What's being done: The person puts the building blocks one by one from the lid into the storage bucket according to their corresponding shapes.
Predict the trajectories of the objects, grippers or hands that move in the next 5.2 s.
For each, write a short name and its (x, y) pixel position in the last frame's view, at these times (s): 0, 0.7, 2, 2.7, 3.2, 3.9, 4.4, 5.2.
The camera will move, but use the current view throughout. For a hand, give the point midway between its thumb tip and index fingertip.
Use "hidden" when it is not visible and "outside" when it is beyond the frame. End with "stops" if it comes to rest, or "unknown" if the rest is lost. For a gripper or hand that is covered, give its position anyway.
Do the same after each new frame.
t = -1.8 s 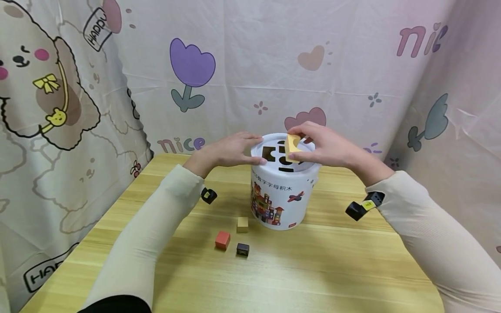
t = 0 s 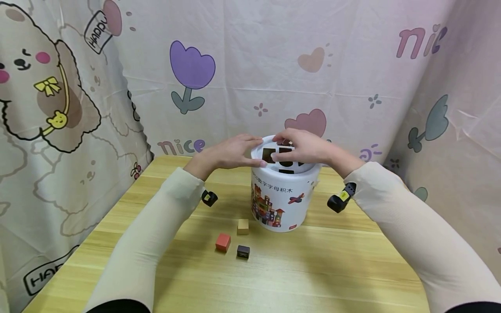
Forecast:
flat orange-red block: (407, 220) (407, 220) (407, 220) (407, 220) (407, 220) (404, 222) (390, 205) (356, 175)
right hand: (269, 149) (302, 152) (368, 177) (392, 202) (402, 212) (403, 217) (388, 202) (354, 174)

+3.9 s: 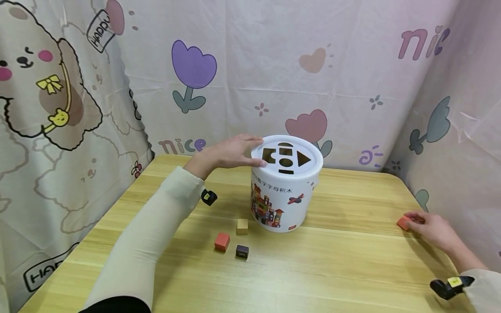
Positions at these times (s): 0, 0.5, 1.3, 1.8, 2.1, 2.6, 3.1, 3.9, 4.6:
flat orange-red block: (405, 223) (390, 206) (355, 175) (328, 160) (311, 158) (294, 163) (287, 168) hidden hidden
right hand: (404, 219) (389, 204) (354, 175) (323, 158) (307, 155) (289, 160) (281, 168) (293, 159) (309, 157)

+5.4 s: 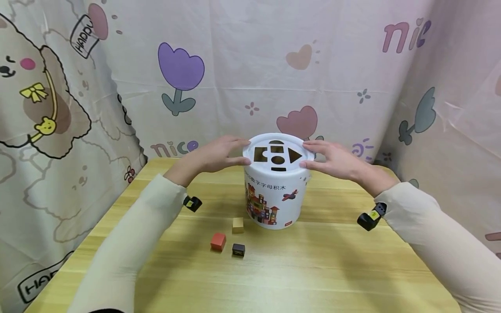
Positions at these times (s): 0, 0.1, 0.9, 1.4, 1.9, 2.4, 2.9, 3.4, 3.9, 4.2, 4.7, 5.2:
yellow cube block: (237, 225) (237, 225) (237, 225) (237, 225) (238, 225) (235, 217) (237, 202) (251, 177) (263, 149) (271, 142) (278, 141) (279, 146)
left hand: (246, 152) (243, 154) (232, 204) (236, 221) (234, 228) (231, 219) (233, 203) (246, 177) (260, 148) (268, 140) (274, 138) (275, 143)

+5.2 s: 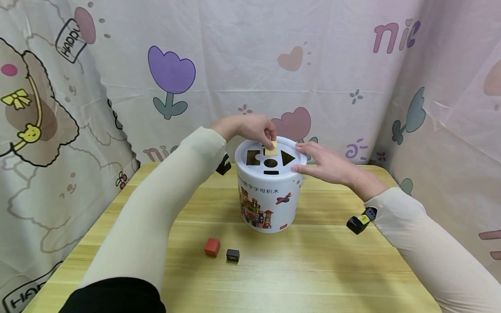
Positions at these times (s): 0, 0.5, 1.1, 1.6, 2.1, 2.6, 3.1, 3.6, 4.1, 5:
dark brown block: (233, 255) (233, 255) (233, 255) (233, 255) (233, 255) (233, 255) (233, 255) (234, 255) (236, 242) (254, 184)
left hand: (268, 146) (266, 149) (251, 154) (236, 180) (231, 214) (234, 243) (233, 258) (232, 260) (234, 247) (255, 187)

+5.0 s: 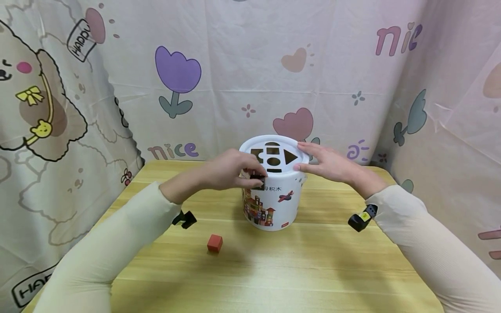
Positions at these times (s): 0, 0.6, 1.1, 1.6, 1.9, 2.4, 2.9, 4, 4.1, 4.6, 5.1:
dark brown block: (258, 181) (273, 162) hidden hidden hidden hidden hidden hidden hidden hidden hidden
red cube block: (215, 243) (215, 243) (215, 243) (215, 243) (215, 243) (215, 243) (215, 243) (216, 242) (216, 241) (219, 225) (228, 197)
left hand: (259, 183) (273, 161) (276, 170) (269, 167) (259, 172) (233, 199) (222, 219) (214, 246) (214, 244) (217, 226) (227, 197)

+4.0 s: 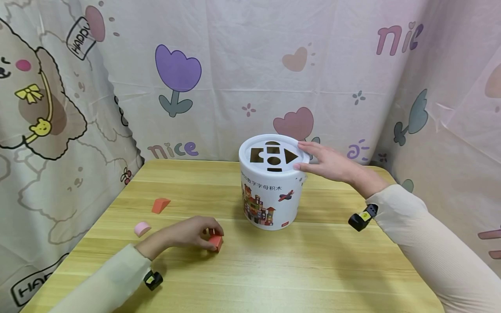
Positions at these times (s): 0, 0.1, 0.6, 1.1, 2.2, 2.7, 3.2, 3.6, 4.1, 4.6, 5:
red cube block: (215, 242) (216, 241) (219, 225) (228, 196) (263, 140) (272, 141) (274, 146) hidden hidden hidden hidden
left hand: (213, 245) (213, 244) (217, 226) (226, 197) (264, 139) (272, 140) (273, 145) (274, 150) (272, 146) (251, 148) (222, 166)

